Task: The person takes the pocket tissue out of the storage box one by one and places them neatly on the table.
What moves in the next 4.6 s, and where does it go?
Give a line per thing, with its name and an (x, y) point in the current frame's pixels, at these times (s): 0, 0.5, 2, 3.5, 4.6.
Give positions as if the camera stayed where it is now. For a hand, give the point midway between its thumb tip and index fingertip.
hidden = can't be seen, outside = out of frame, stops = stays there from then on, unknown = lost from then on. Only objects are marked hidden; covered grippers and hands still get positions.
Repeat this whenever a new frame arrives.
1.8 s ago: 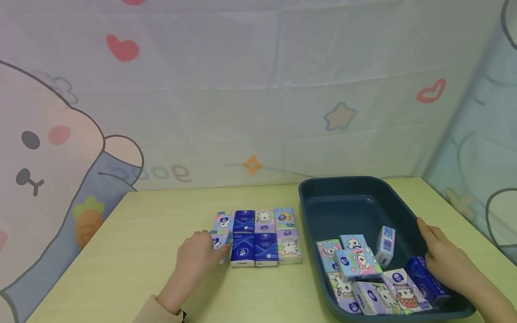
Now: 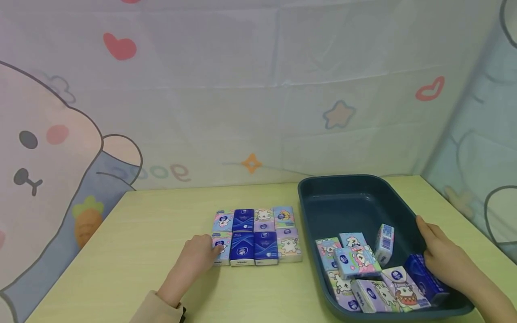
left hand: (218, 246) (213, 239) (321, 240) (355, 259) (344, 250)

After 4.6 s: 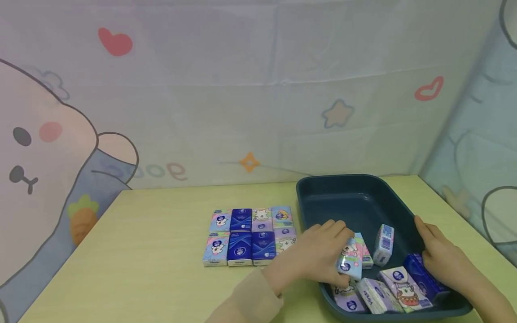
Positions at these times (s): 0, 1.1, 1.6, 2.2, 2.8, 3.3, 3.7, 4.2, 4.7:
light blue tissue pack with pink character: (350, 256) (317, 273) (299, 269) (295, 282) (298, 279) (299, 278) (298, 279) (301, 286) (301, 286)
left hand: (342, 251) (315, 264) (296, 261) (291, 272) (289, 272) (288, 271) (289, 271) (295, 267) (309, 242)

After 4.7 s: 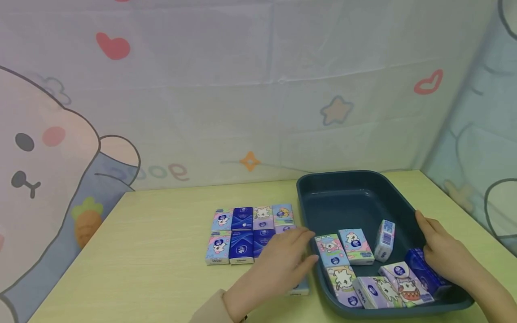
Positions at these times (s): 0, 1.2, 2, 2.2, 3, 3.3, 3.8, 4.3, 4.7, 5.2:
light blue tissue pack with pink character: (331, 250) (331, 250) (336, 251) (337, 251) (324, 235) (297, 244) (272, 267) (270, 276) stops
left hand: (310, 239) (325, 244) (326, 257) (326, 254) (316, 228) (291, 235) (269, 259) (268, 269) stops

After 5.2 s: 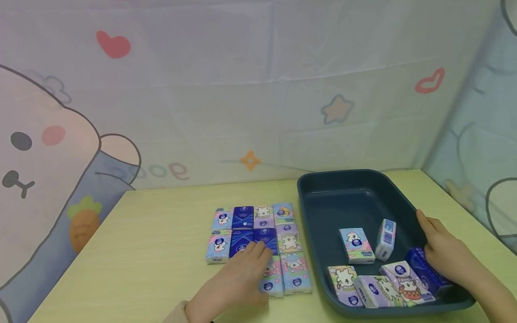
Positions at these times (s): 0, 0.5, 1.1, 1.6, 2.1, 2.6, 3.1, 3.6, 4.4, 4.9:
lilac tissue pack with white cartoon animal: (346, 285) (346, 285) (346, 285) (346, 285) (346, 285) (350, 286) (350, 284) (340, 274) (317, 260) (290, 265)
left hand: (267, 270) (266, 269) (288, 257) (325, 259) (337, 282) (339, 287) (342, 277) (334, 264) (307, 253) (284, 257)

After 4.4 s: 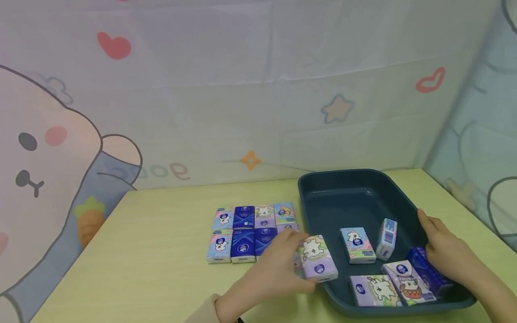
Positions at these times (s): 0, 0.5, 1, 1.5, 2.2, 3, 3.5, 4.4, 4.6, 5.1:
lilac tissue pack with white cartoon animal: (317, 259) (291, 264) (260, 272) (244, 272) stops
left hand: (308, 252) (285, 257) (257, 266) (239, 266) (239, 271) (238, 270) (245, 267) (308, 250) (329, 257) (352, 261)

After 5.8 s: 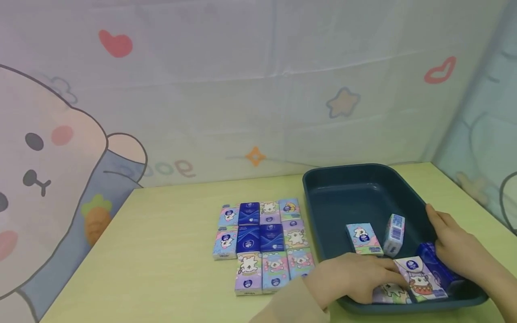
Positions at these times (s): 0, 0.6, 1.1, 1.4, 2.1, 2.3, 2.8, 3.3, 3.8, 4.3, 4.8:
lilac tissue pack with white cartoon animal: (386, 291) (378, 287) (367, 276) (357, 254) (316, 258) (298, 259) (257, 269) (231, 272) (222, 272) stops
left hand: (382, 284) (371, 277) (360, 269) (351, 249) (315, 251) (299, 252) (259, 263) (237, 265) (226, 266) stops

